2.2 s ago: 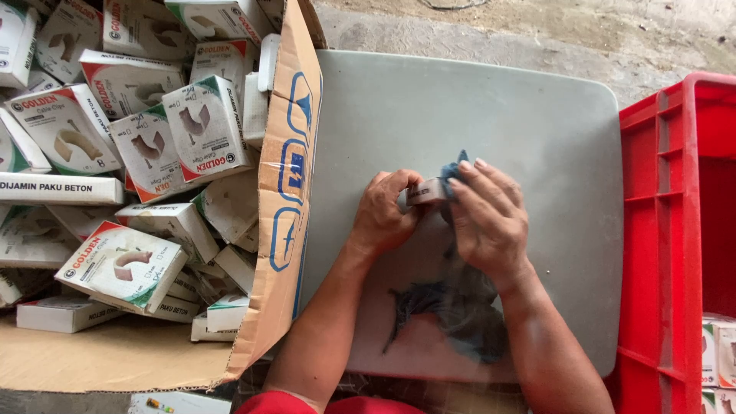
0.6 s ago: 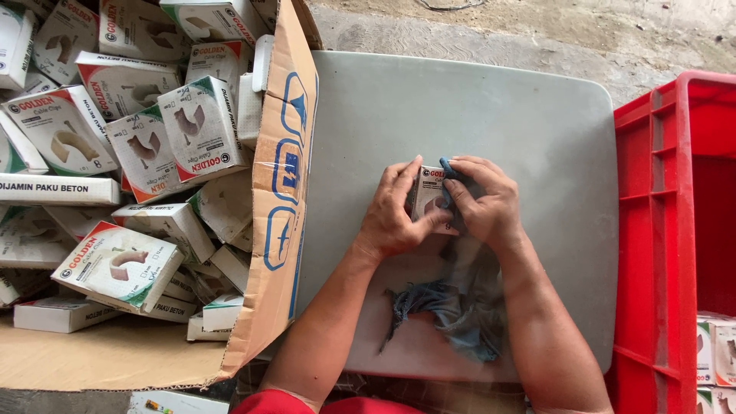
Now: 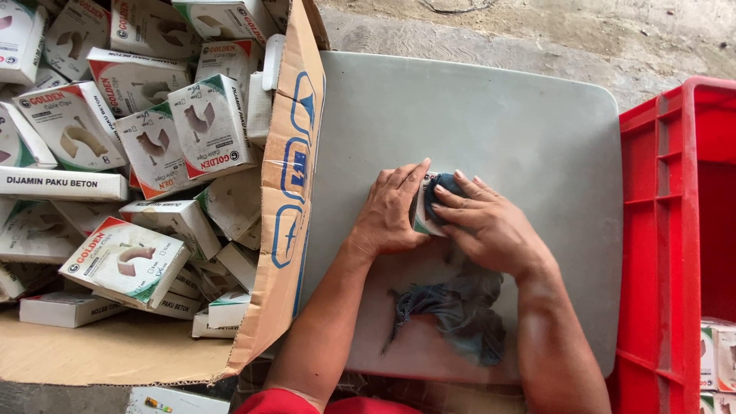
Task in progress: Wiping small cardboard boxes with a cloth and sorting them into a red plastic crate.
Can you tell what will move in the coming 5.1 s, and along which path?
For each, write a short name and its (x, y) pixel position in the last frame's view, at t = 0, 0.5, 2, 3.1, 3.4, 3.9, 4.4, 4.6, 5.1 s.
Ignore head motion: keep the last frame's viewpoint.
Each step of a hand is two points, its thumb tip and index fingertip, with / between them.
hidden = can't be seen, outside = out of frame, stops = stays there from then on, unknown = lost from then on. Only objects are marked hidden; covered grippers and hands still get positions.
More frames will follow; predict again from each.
small white cable clip box: (437, 205) (441, 202) (436, 207) (429, 181) (450, 192) (451, 192) (442, 194) (453, 193) (435, 184)
left hand: (436, 236)/(430, 160) (423, 234)/(432, 165) (436, 242)/(430, 170) (446, 217)/(418, 152) (449, 220)/(446, 181) (440, 205)/(446, 183) (441, 205)/(448, 182) (444, 207)/(449, 179) (418, 187)/(421, 165)
right hand: (446, 230)/(432, 209) (439, 249)/(423, 238) (449, 203)/(448, 181) (460, 199)/(460, 192) (485, 185)/(487, 175) (462, 198)/(462, 183) (443, 216)/(444, 192) (480, 191)/(478, 176) (478, 192)/(475, 186)

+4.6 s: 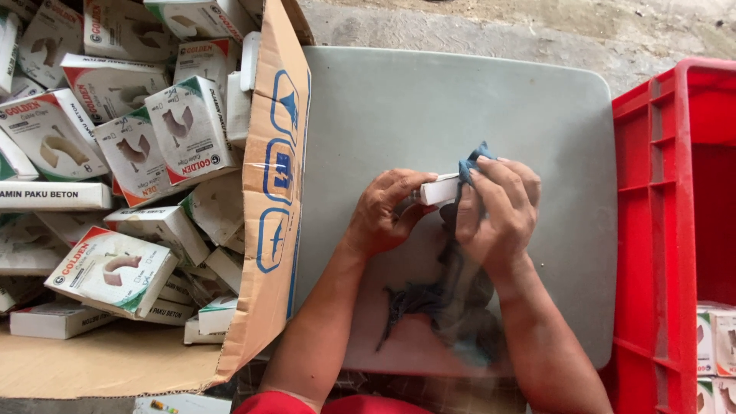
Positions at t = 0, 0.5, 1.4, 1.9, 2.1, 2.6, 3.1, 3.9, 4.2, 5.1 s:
small white cable clip box: (443, 190) (424, 181) (430, 197) (430, 190) (439, 181) (494, 181) (708, 231) outside outside (707, 279)
blue cloth: (460, 274) (462, 277) (454, 290) (459, 288) (458, 287) (468, 286) stops
left hand: (434, 204)/(438, 176) (407, 185)/(409, 162) (427, 237)/(425, 168) (421, 222)/(423, 167) (433, 214)/(421, 162) (466, 215)/(461, 179) (636, 251)/(671, 213) outside outside (692, 255)/(701, 254)
right hand: (469, 188)/(466, 173) (467, 188)/(465, 182) (439, 191)/(452, 170) (433, 219)/(434, 185) (436, 211)/(444, 178) (485, 214)/(501, 181) (672, 264)/(722, 237) outside outside (716, 301)/(706, 276)

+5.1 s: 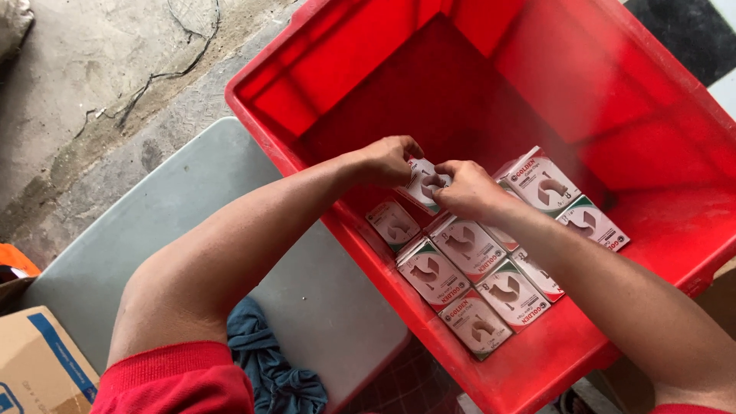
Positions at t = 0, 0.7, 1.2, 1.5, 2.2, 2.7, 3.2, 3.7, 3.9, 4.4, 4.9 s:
small white cable clip box: (425, 184) (427, 189) (423, 202) (426, 204) (421, 201) (424, 202) (410, 216) hidden hidden hidden hidden
left hand: (402, 175)/(422, 157) (408, 188)/(428, 167) (401, 199)/(413, 192) (391, 200)/(395, 204) (410, 226)/(401, 208) (410, 197)/(407, 198) (383, 219)/(388, 201) (187, 396)/(164, 357) outside outside outside
right hand: (435, 203)/(432, 176) (438, 203)/(435, 199) (441, 211)/(444, 213) (453, 207)/(442, 204) (439, 232)/(425, 208) (440, 226)/(429, 201) (440, 234)/(401, 214) (254, 380)/(202, 367) outside outside outside

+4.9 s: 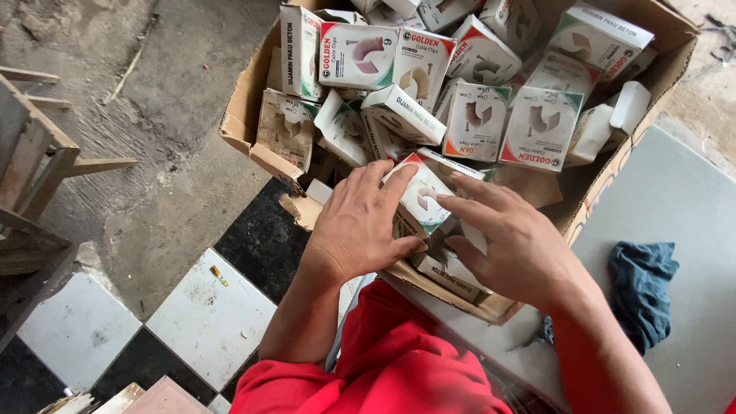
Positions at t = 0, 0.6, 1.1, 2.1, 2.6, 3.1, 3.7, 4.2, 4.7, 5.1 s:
blue cloth: (636, 297) (636, 297) (636, 297) (636, 297) (636, 297) (636, 297) (636, 297) (636, 297) outside (731, 342)
small white cable clip box: (419, 195) (421, 201) (438, 197) (706, 310) (638, 289) (613, 280) (615, 283) (611, 274) (608, 276) (604, 271)
left hand: (427, 238)/(414, 163) (404, 236)/(405, 171) (416, 233)/(413, 155) (692, 391)/outside (629, 326)/(662, 258) (604, 302)/(640, 259) (628, 314)/(651, 265) (617, 301)/(645, 252) (607, 299)/(637, 258) (609, 292)/(637, 250)
right hand: (453, 240)/(436, 199) (426, 255)/(426, 199) (445, 234)/(456, 179) (704, 365)/outside (643, 335)/(692, 309) (639, 318)/(650, 290) (634, 318)/(649, 282) (640, 319)/(658, 259) (684, 318)/(681, 305) (644, 290)/(652, 270)

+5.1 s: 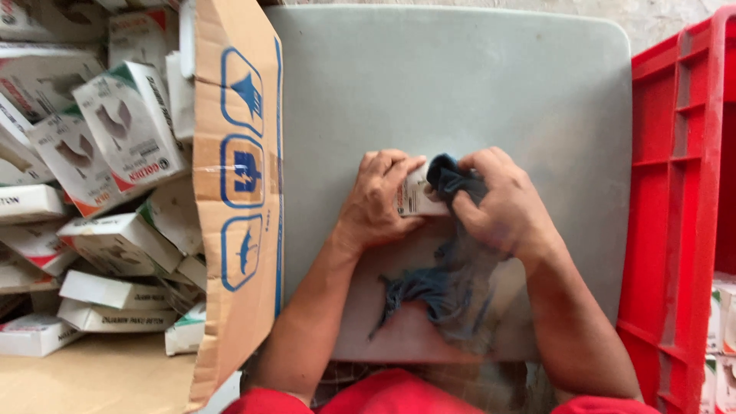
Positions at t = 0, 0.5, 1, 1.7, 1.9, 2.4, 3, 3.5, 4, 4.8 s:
blue cloth: (458, 259) (458, 267) (455, 277) (456, 278) (455, 273) (447, 266) (449, 270) (449, 275) (447, 282) (448, 283)
right hand: (456, 195)/(456, 166) (457, 212)/(443, 191) (435, 228)/(422, 210) (447, 225)/(445, 217) (448, 185)/(448, 176) (439, 185)/(444, 172) (412, 213)/(406, 182) (421, 214)/(418, 183) (402, 235)/(391, 199) (424, 232)/(431, 192)

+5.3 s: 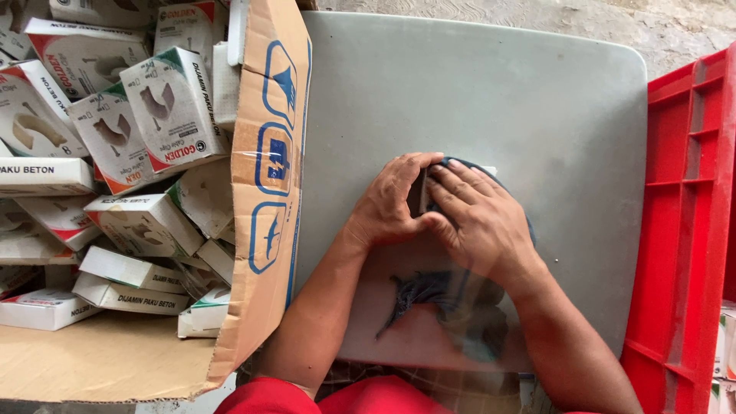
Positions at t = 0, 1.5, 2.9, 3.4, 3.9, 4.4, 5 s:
blue cloth: (466, 282) (479, 275) (479, 262) (472, 271) stops
small white cable clip box: (458, 192) (460, 191) (443, 189) (461, 195) (470, 195) stops
left hand: (447, 219)/(442, 156) (446, 200)/(451, 178) (447, 208)/(428, 155) (459, 214)/(450, 187) (459, 208)/(460, 175) (445, 198)/(452, 165) (451, 203)/(460, 170)
right hand: (425, 220)/(428, 181) (490, 192)/(483, 167) (514, 193)/(520, 170) (468, 207)/(471, 185) (506, 194)/(503, 167) (494, 195)/(496, 164) (477, 204)/(472, 174)

